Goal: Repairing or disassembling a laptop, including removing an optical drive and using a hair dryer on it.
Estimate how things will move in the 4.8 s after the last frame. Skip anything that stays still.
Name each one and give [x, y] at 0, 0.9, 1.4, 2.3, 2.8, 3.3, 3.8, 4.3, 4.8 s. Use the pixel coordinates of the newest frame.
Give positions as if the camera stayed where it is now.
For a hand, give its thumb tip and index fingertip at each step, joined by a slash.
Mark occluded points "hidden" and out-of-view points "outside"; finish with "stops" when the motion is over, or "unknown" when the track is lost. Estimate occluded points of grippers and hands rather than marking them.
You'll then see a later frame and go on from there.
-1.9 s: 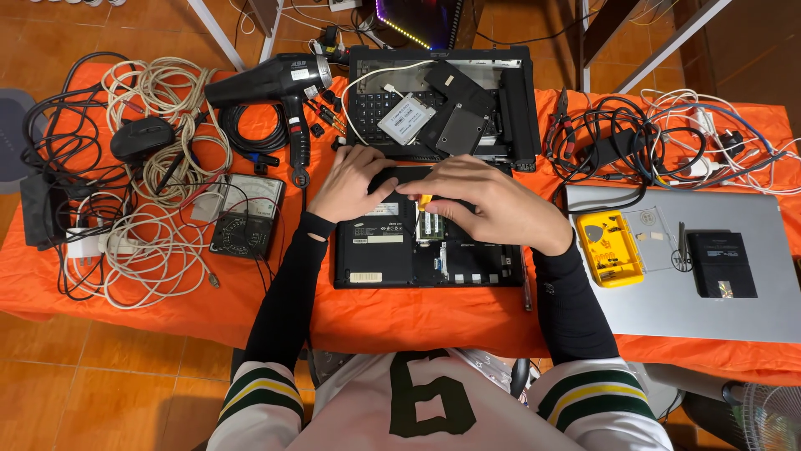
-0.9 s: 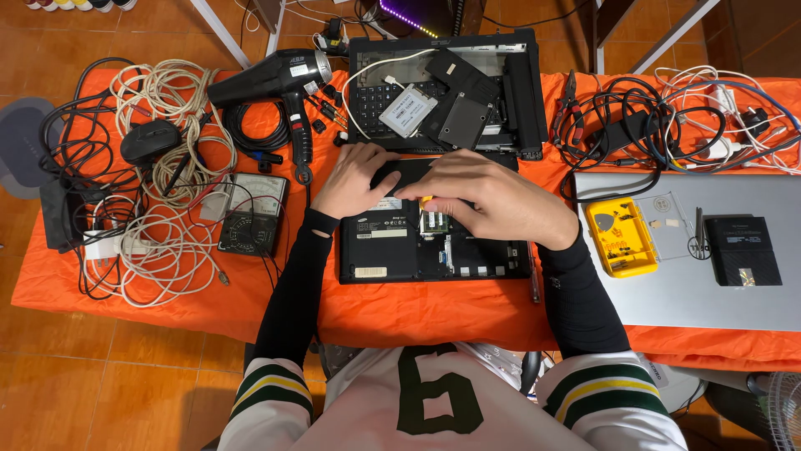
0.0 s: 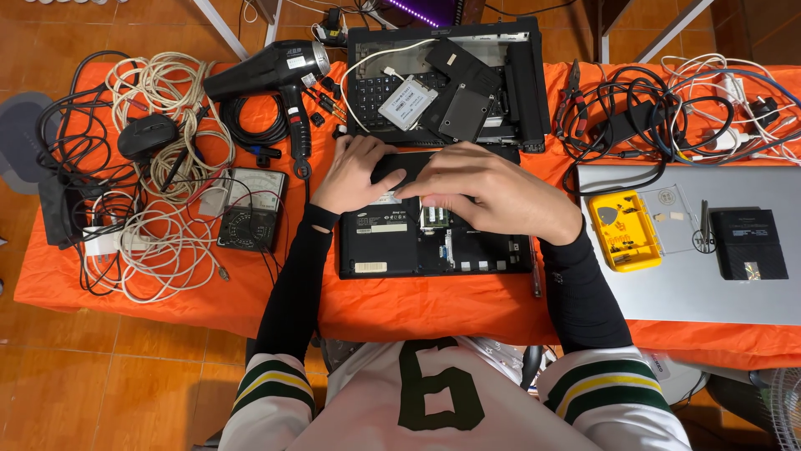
yellow and red screwdriver: [424, 198] [425, 201] [427, 207] [421, 208] [420, 197] [432, 187] [671, 199] outside [793, 244]
left hand: [403, 176]/[393, 154] [403, 176]/[393, 155] [403, 180]/[390, 160] [403, 184]/[392, 164] [405, 185]/[392, 165] [404, 188]/[392, 168] [407, 177]/[399, 158] [425, 168]/[422, 151] [417, 166]/[412, 153]
right hand: [424, 212]/[403, 196] [426, 213]/[404, 195] [427, 216]/[408, 201] [417, 221]/[404, 205] [417, 205]/[403, 192] [431, 197]/[421, 183] [608, 155]/[615, 159] outside outside

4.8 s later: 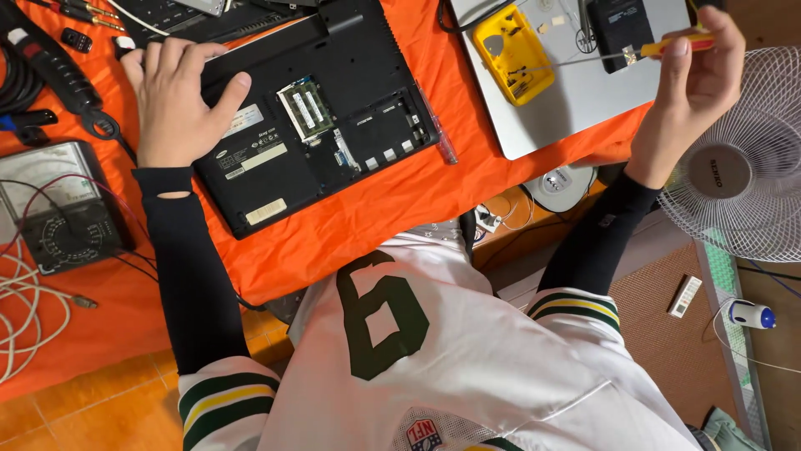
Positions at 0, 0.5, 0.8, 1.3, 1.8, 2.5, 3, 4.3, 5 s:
yellow and red screwdriver: [658, 48] [659, 71] [657, 77] [657, 80] [629, 103] [559, 112] [544, 107] hidden hidden
silver optical drive: hidden hidden hidden hidden hidden hidden hidden [235, 216] [248, 241]
left hand: [235, 86]/[218, 68] [230, 88]/[216, 66] [232, 84]/[213, 65] [228, 86]/[212, 64] [199, 70]/[163, 27] [228, 191]/[195, 167] [244, 215]/[194, 155] [260, 230]/[171, 171] [266, 265]/[174, 186]
right hand: [678, 38]/[701, 11] [678, 61]/[698, 42] [677, 68]/[698, 48] [679, 73]/[703, 52] [646, 99]/[646, 102] [528, 118]/[541, 127] [510, 127]/[517, 123] [475, 159]/[480, 113] [473, 163]/[474, 115]

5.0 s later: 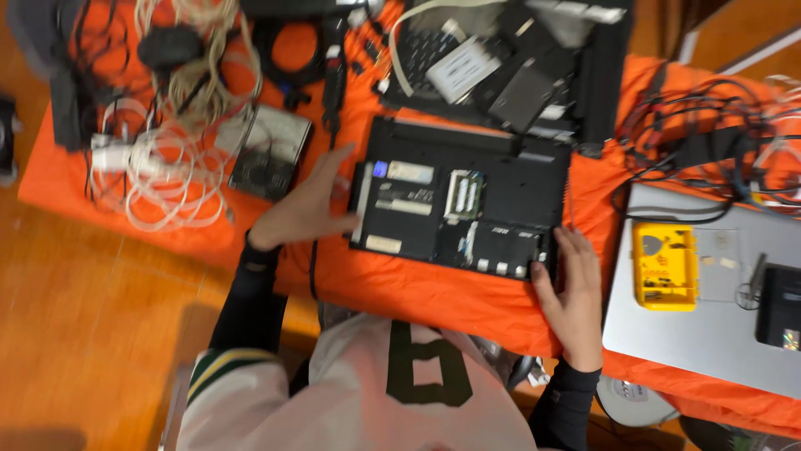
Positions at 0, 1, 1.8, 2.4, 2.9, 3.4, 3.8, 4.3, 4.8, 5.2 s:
silver optical drive: [360, 203] [363, 202] [354, 196] [359, 201] [355, 200] [350, 199] [333, 190] [352, 118] [418, 38] [417, 31]
black Samsung laptop: [461, 200] [461, 200] [461, 200] [461, 200] [461, 200] [475, 192] [475, 189] [478, 190] [479, 179] [479, 179]
left hand: [358, 224]/[353, 145] [348, 240]/[379, 162] [339, 238]/[362, 157] [350, 245]/[369, 161] [334, 237]/[360, 159] [323, 239]/[348, 163] [300, 229]/[329, 158] [346, 185]/[323, 67] [400, 87]/[423, 44] [401, 74]/[430, 41]
right hand: [539, 264]/[561, 232] [537, 262]/[555, 232] [539, 259]/[555, 231] [547, 258]/[551, 233] [549, 255]/[550, 235] [548, 255]/[547, 237] [547, 254]/[546, 236] [565, 258]/[560, 236] [685, 36]/[691, 21] [757, 32]/[766, 17]

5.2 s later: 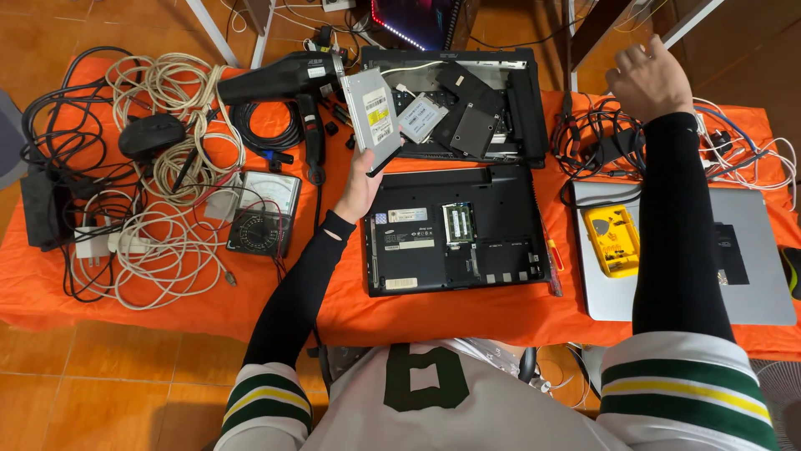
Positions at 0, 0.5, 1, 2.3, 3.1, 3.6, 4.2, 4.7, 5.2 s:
silver optical drive: [373, 118] [375, 117] [372, 114] [369, 110] [380, 110] [365, 113] [355, 113] [370, 116] [382, 120]
left hand: [367, 154]/[384, 124] [367, 149]/[387, 122] [363, 149]/[386, 123] [363, 144]/[388, 118] [367, 138]/[394, 115] [349, 142]/[376, 111] [333, 139]/[359, 104] [347, 135]/[383, 110] [335, 131]/[390, 106]
right hand: [621, 84]/[623, 73] [769, 21]/[758, 13] [769, 48]/[730, 53] unknown

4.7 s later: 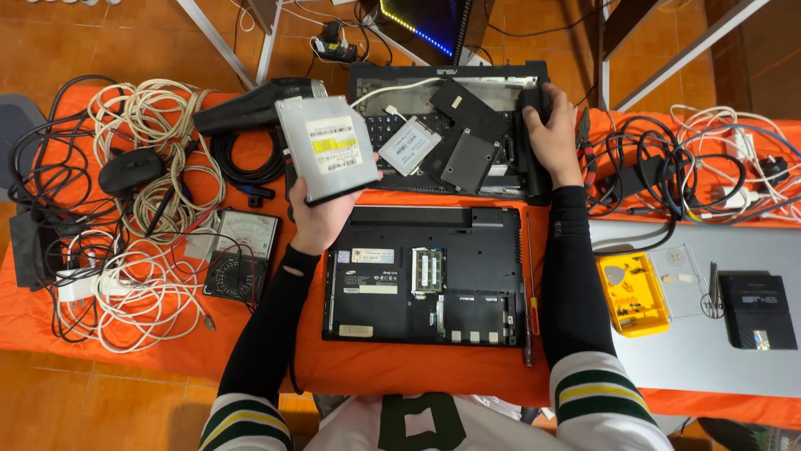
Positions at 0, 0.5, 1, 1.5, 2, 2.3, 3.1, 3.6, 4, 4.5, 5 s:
silver optical drive: [328, 148] [340, 152] [361, 167] [361, 163] [361, 166] [360, 163] [359, 168] [368, 177] [375, 187] [386, 176] [373, 165]
left hand: [299, 172]/[347, 138] [287, 169]/[351, 135] [309, 174]/[368, 156] [325, 170]/[377, 154] [318, 174]/[372, 153] [318, 172]/[373, 152] [323, 174]/[375, 156] [309, 186]/[370, 164] [319, 184]/[374, 171] [378, 226]/[389, 197] [340, 196]/[361, 190]
right hand: [529, 107]/[546, 86] [546, 99]/[545, 86] [541, 95]/[543, 82] [534, 102]/[538, 89] [534, 102]/[537, 90] [536, 102]/[537, 90] [523, 79]/[527, 58] [387, 181]/[383, 120] [401, 183]/[390, 136] [415, 180]/[407, 131] [413, 181]/[411, 119]

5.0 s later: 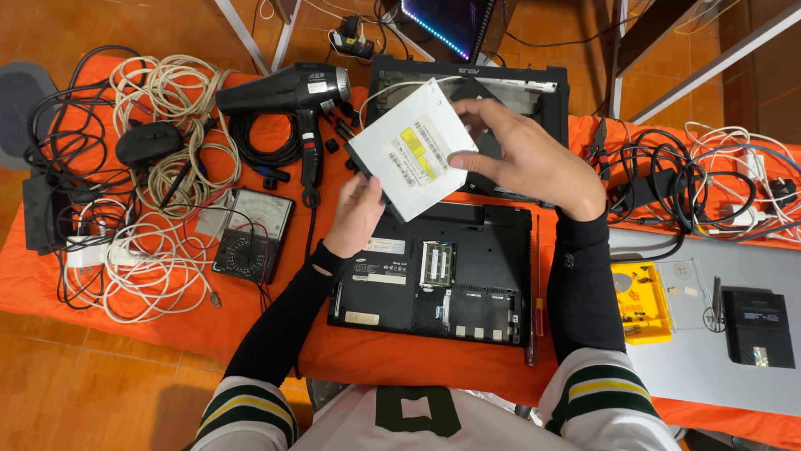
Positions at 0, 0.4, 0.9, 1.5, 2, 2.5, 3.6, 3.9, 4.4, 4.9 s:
silver optical drive: [412, 152] [409, 174] [401, 177] [386, 194] [376, 181] [367, 176] stops
left hand: [375, 181]/[393, 178] [368, 178]/[390, 178] [345, 181]/[384, 169] [336, 199]/[384, 190] [341, 194]/[372, 130] [337, 191]/[361, 129] [337, 187]/[363, 128] [341, 181]/[367, 129] [339, 176]/[366, 129] [339, 186]/[370, 132]
right hand: [454, 164]/[456, 108] [433, 219]/[428, 113] [417, 234]/[399, 131] [406, 249]/[381, 147] [440, 193]/[432, 121] [690, 103]/[667, 138] [724, 71]/[719, 107] [722, 79]/[711, 119] [745, 56]/[705, 116] [747, 82]/[703, 133]

